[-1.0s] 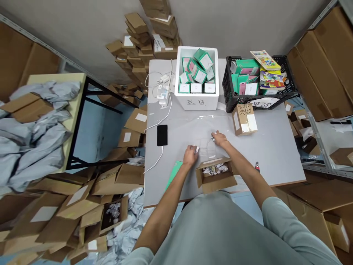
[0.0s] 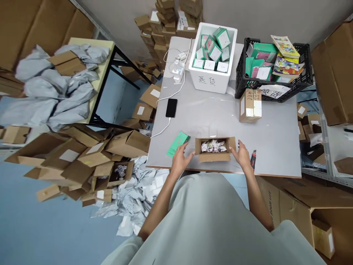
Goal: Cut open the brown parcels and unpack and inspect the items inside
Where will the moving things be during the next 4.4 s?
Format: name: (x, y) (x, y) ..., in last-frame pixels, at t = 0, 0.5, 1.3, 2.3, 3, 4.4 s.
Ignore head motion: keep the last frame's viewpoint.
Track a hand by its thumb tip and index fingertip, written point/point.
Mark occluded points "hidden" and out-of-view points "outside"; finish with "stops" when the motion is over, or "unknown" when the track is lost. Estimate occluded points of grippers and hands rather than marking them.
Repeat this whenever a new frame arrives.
green product box with pink picture: (178, 144) (180, 143) (164, 140) (225, 150) (217, 148) (210, 162)
open brown cardboard box: (215, 149) (205, 149) (168, 144) stops
crumpled paper ball: (206, 147) (195, 148) hidden hidden hidden hidden
bunch of crumpled paper wads: (220, 146) (210, 149) hidden hidden hidden hidden
left hand: (194, 153)/(190, 143) (177, 155)/(171, 147) (151, 159)/(154, 144) (230, 167)/(220, 151) (212, 159)/(212, 148) (196, 176)/(205, 164)
right hand: (230, 147)/(234, 141) (219, 150)/(218, 154) (188, 145)/(192, 141) (232, 141)/(233, 134) (226, 144)/(231, 131) (215, 160)/(215, 146)

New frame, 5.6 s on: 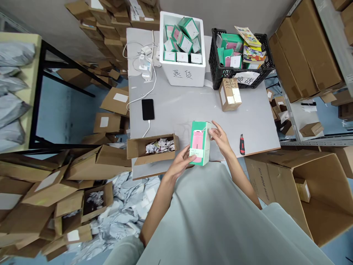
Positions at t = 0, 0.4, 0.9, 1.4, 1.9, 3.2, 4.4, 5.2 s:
green product box with pink picture: (200, 144) (202, 145) (202, 150) (197, 151) (197, 147) (198, 143) (195, 145) (199, 137)
left hand: (196, 156)/(196, 144) (198, 158)/(196, 143) (194, 160)/(197, 149) (188, 164)/(195, 158) (191, 158)/(194, 148) (192, 156)/(193, 145) (183, 148)/(194, 148) (196, 153)/(194, 140)
right hand: (208, 131)/(210, 120) (206, 133)/(207, 123) (207, 137)/(205, 126) (208, 138)/(205, 125) (205, 136)/(205, 126) (204, 132)/(206, 123) (203, 134)/(203, 129) (202, 134)/(200, 131)

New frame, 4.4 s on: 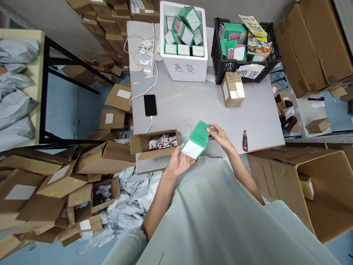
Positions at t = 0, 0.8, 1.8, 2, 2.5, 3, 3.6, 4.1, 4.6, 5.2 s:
green product box with pink picture: (197, 141) (202, 134) (174, 49) (166, 26) (163, 16) (166, 12) stops
open brown cardboard box: (158, 144) (158, 144) (158, 144) (158, 144) (158, 144) (158, 144) (157, 146) (164, 142) (150, 148) outside
left hand: (185, 144)/(196, 144) (198, 149)/(196, 136) (172, 64)/(168, 60) (165, 39)/(163, 39) (151, 6)/(158, 16) (153, 15)/(156, 27) (126, 143)/(127, 143) unknown
right hand: (205, 129)/(206, 125) (205, 129)/(202, 127) (179, 67)/(182, 66) (170, 43)/(176, 45) (158, 14)/(161, 12) (170, 46)/(170, 44) (183, 137)/(185, 135) (174, 141)/(177, 142) (154, 145)/(159, 145) outside

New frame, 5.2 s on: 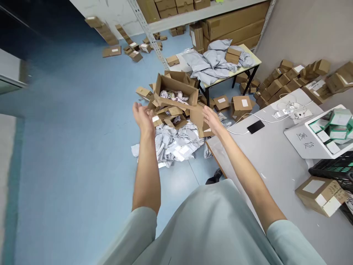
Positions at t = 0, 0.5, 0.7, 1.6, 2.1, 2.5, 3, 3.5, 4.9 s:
left hand: (148, 108)/(140, 103) (227, 153)/(224, 155) (250, 160)/(246, 160) (313, 198)/(306, 187) (310, 212)/(304, 203) (294, 227)/(285, 215) outside outside outside
right hand: (204, 109)/(204, 107) (250, 168)/(246, 168) (274, 190)/(269, 188) (335, 215)/(328, 210) (321, 216)/(318, 211) (302, 247)/(296, 242) outside outside outside

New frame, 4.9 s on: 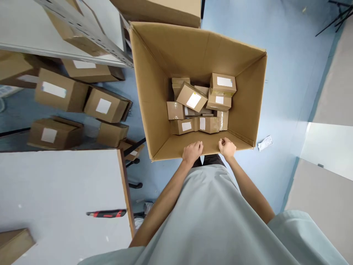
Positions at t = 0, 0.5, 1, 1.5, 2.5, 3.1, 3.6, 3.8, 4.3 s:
taped brown parcel with white label: (208, 124) (208, 124) (207, 123) (204, 126) (132, 173) (101, 261) (96, 242) stops
left hand: (200, 143)/(200, 147) (198, 142)/(197, 147) (205, 124)/(205, 123) unknown
right hand: (221, 140)/(221, 144) (215, 142)/(214, 143) (217, 122)/(217, 122) (211, 123)/(211, 124) (128, 206)/(152, 192) outside (126, 252)/(123, 243) (139, 227)/(142, 216) (188, 120)/(188, 117)

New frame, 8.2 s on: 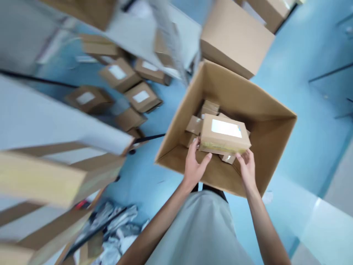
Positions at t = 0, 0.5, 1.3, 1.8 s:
taped brown parcel with large white label: (224, 135) outside outside hidden
left hand: (209, 153)/(199, 136) outside (196, 166)/(197, 155) (209, 141)/(207, 136)
right hand: (236, 154)/(241, 146) outside (217, 184)/(216, 178) (223, 148)/(223, 148)

